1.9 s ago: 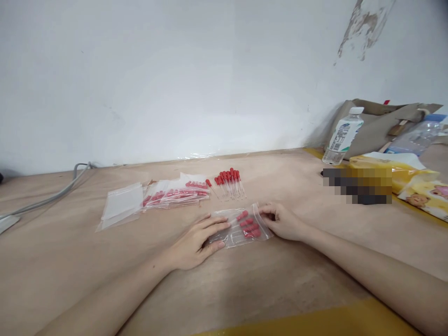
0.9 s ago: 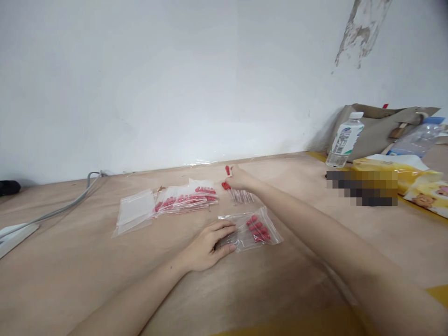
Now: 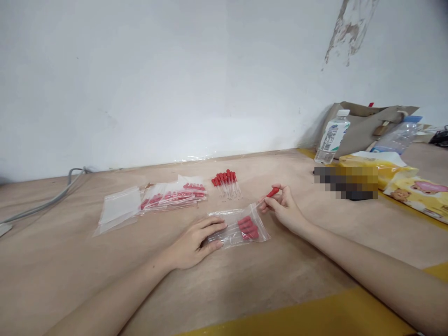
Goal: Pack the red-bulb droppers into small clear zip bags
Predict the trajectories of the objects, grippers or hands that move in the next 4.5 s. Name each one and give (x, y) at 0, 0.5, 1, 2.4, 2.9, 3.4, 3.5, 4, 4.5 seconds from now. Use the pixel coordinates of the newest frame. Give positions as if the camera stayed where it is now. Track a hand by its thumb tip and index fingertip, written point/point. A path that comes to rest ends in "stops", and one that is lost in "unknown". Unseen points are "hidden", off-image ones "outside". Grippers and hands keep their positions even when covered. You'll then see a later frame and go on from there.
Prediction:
clear zip bag of droppers: (239, 227) (239, 226) (240, 226) (239, 225) (227, 180) (192, 188) (197, 187) stops
clear zip bag: (122, 203) (122, 203) (122, 203) (122, 203) (121, 200) (121, 201) (121, 201) (230, 214) (233, 235)
red-bulb dropper: (267, 198) (260, 208) (251, 215) hidden hidden hidden hidden hidden hidden
left hand: (221, 243)/(230, 226) (220, 243)/(229, 223) (221, 243)/(229, 222) (221, 243)/(229, 223) (135, 198)/(130, 194) (133, 207)/(132, 215) (129, 206)/(128, 214) (214, 242)/(223, 222) (216, 249)/(227, 234)
right hand: (265, 197)/(273, 189) (265, 207)/(267, 206) (255, 216)/(250, 215) (251, 219)/(248, 219) (233, 171)/(235, 171) (192, 194)/(200, 194) (205, 183)/(210, 186) (231, 181)/(237, 180) (235, 184)/(237, 184)

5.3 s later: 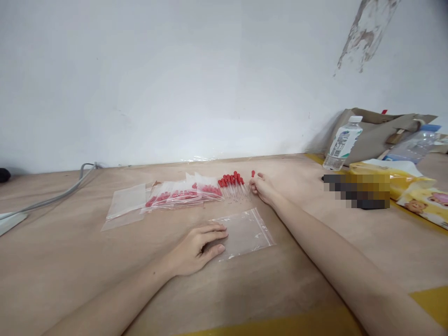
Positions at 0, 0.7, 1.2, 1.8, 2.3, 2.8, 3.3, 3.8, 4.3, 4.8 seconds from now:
red-bulb dropper: (252, 179) (278, 200) (270, 214) (256, 229) (248, 234) (247, 235) (248, 238) stops
red-bulb dropper: hidden hidden hidden hidden hidden hidden (242, 183) (246, 180) (282, 202) (277, 210)
right hand: (249, 183)/(253, 173) (270, 203)/(282, 188) (275, 210)/(278, 205) (266, 229)/(268, 225) (262, 236)/(256, 232) (262, 223)/(262, 224) (239, 179)/(241, 181) (239, 172)/(244, 175) (280, 195)/(283, 187) (277, 202)/(283, 199)

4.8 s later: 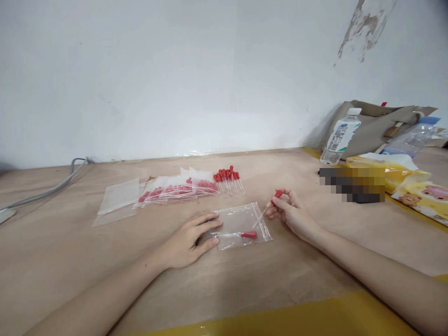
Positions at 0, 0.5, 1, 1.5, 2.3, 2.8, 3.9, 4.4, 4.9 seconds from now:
red-bulb dropper: (271, 204) (258, 219) (243, 226) stops
red-bulb dropper: hidden hidden hidden (238, 180) (267, 179) (265, 204) (240, 222) stops
red-bulb dropper: hidden hidden hidden hidden hidden hidden hidden (239, 180) (256, 176)
right hand: (271, 196)/(278, 194) (269, 223)/(266, 218) (257, 224)/(246, 225) (246, 181)/(248, 182) (270, 163)/(272, 162) (273, 189)/(274, 189) (254, 219)/(253, 220) (240, 180)/(244, 177) (254, 174)/(255, 165)

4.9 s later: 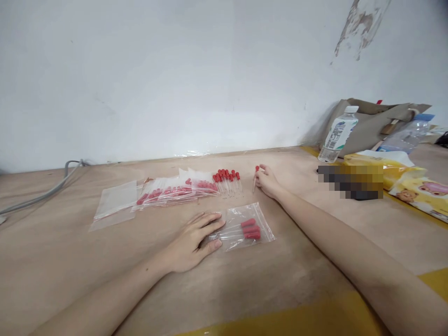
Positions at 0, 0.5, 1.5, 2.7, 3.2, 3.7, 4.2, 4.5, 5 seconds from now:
red-bulb dropper: (255, 175) (275, 197) (240, 219) (239, 222) (239, 222) hidden hidden hidden hidden
red-bulb dropper: (239, 180) (239, 180) (239, 180) (275, 204) (259, 211) (252, 214) (249, 217) (248, 216) (244, 215)
right hand: (254, 174)/(254, 165) (274, 194)/(280, 187) (252, 213)/(253, 217) (277, 206)/(276, 207) (268, 213)/(263, 210) (263, 213)/(262, 199) (259, 218)/(257, 213) (256, 219)/(249, 205) (254, 216)/(254, 208)

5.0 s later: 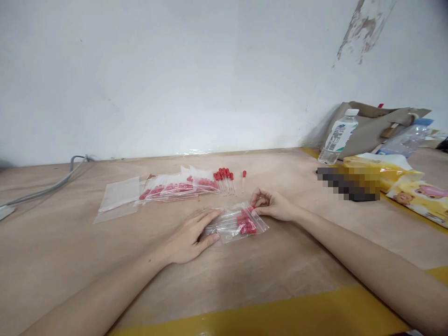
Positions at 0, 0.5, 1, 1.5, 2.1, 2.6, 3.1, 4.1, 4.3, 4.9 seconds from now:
clear zip bag: (237, 222) (238, 221) (237, 221) (238, 221) (242, 220) (196, 181) (181, 190) stops
clear zip bag: (120, 194) (120, 194) (120, 194) (120, 194) (120, 194) (124, 191) (124, 193) (213, 227) (224, 240) (214, 223)
red-bulb dropper: (244, 178) (244, 178) (244, 178) (244, 178) (244, 178) (244, 178) (244, 178) (258, 199) (258, 206) (255, 202)
left hand: (217, 235)/(223, 211) (217, 235)/(224, 211) (218, 236)/(224, 211) (218, 234)/(224, 212) (215, 234)/(220, 207) (127, 188)/(123, 187) (125, 198)/(122, 202) (210, 243)/(222, 226) (225, 237)/(228, 216) (229, 236)/(235, 220)
right hand: (252, 213)/(252, 206) (254, 215)/(254, 209) (249, 210)/(251, 208) (250, 207)/(249, 213) (252, 211)/(250, 212) (199, 179)/(200, 177) (191, 189)/(191, 190) (256, 196)/(256, 182) (257, 203)/(255, 189) (254, 199)/(260, 189)

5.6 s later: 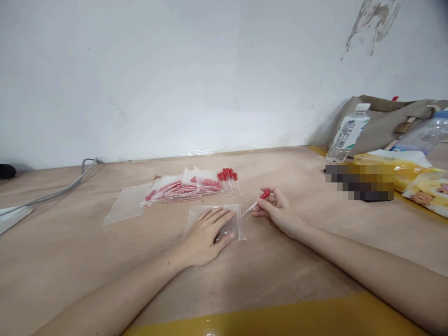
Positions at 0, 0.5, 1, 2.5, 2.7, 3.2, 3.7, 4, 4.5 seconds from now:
clear zip bag: (217, 223) (214, 219) (224, 220) (231, 219) (234, 220) (233, 219) stops
red-bulb dropper: (258, 202) (245, 215) (244, 217) (237, 225) stops
red-bulb dropper: hidden hidden hidden hidden (237, 180) (237, 180) (256, 180) (273, 191) (256, 205)
left hand: (233, 235)/(236, 213) (227, 224)/(228, 202) (222, 232)/(228, 213) (217, 235)/(226, 220) (217, 235)/(227, 218) (217, 235)/(229, 221) (217, 234)/(229, 220) (217, 234)/(229, 220) (217, 233)/(227, 214)
right hand: (257, 199)/(262, 191) (246, 219)/(245, 217) (249, 218)/(248, 212) (251, 221)/(253, 224) (253, 201)/(256, 202) (238, 180)/(241, 177) (254, 184)/(253, 175) (268, 193)/(272, 178) (262, 197)/(267, 195)

